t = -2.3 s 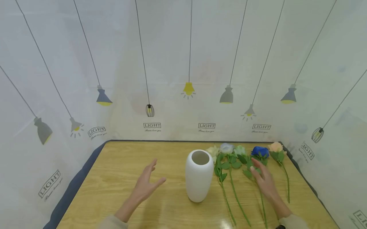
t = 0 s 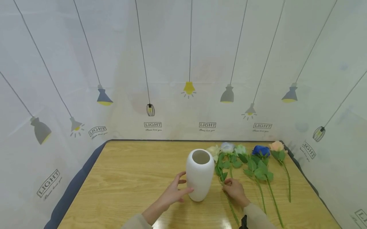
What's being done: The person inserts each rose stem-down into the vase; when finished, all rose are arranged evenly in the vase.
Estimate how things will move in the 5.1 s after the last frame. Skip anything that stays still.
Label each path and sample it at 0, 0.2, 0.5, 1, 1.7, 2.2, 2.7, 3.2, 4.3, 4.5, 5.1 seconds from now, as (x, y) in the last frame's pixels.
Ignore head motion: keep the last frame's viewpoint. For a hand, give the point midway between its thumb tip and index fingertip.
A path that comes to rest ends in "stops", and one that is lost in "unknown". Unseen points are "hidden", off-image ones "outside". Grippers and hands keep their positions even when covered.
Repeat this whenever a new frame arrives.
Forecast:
cream rose: (220, 170) (220, 170) (226, 162) (235, 152) (244, 138) (248, 128) (256, 123) (252, 114) (195, 130) (193, 141) (199, 145)
right hand: (223, 181) (224, 180) (225, 174) (228, 165) (233, 154) (235, 145) (239, 136) (230, 131) (202, 153) (201, 153) (213, 147)

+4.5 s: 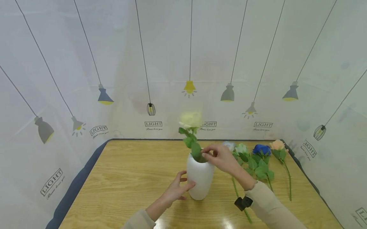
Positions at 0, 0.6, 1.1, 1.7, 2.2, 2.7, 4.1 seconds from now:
pale blue rose: (229, 147) (229, 147) (229, 147) (229, 147) (229, 147) (231, 165) (227, 137)
right hand: (202, 152) (214, 146) (225, 154) (226, 170) (231, 174) (232, 178) (223, 157)

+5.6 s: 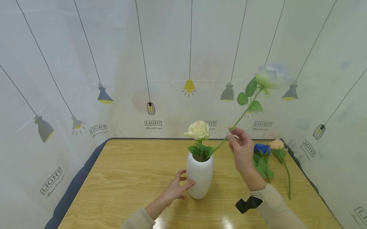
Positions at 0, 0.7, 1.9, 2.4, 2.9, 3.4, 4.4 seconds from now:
pale blue rose: (252, 103) (216, 118) (216, 129) (216, 129) (205, 133) stops
right hand: (227, 132) (208, 149) (215, 140) (211, 135) (204, 142) (203, 142) (240, 156)

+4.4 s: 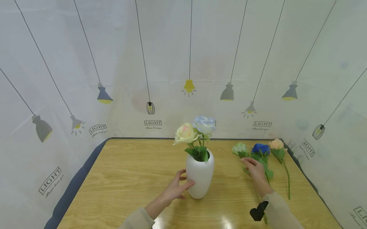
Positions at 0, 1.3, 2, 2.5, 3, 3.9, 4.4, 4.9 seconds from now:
light green rose: (244, 156) (249, 164) (246, 145) (248, 131) (258, 122) (252, 110) (226, 119) (220, 125)
right hand: (239, 156) (248, 174) (241, 159) (242, 148) (246, 134) (232, 129) (214, 141) (209, 151)

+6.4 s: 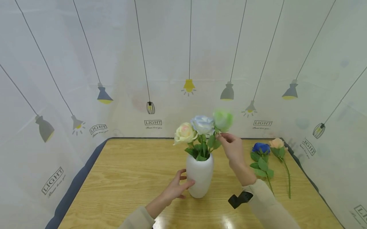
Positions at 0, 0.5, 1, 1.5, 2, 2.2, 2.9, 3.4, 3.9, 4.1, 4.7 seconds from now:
dark blue rose: (264, 169) (264, 169) (264, 169) (264, 169) (264, 169) (264, 169) (264, 169) (261, 168) (260, 166) (259, 160) (251, 144)
right hand: (216, 134) (212, 140) (219, 140) (240, 147) (257, 157) (266, 162) (266, 177) (263, 180) (259, 177) (258, 173) (250, 160)

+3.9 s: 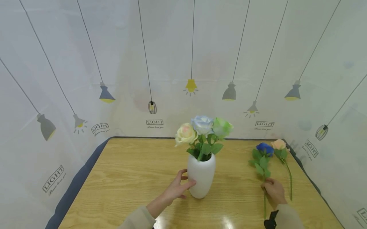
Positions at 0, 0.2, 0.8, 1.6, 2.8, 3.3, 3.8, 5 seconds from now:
dark blue rose: (264, 167) (263, 160) (255, 144) (247, 126) (258, 95) (210, 111) (182, 135) (187, 142)
right hand: (261, 179) (260, 174) (252, 161) (244, 145) (233, 122) (210, 137) (200, 152) (193, 141)

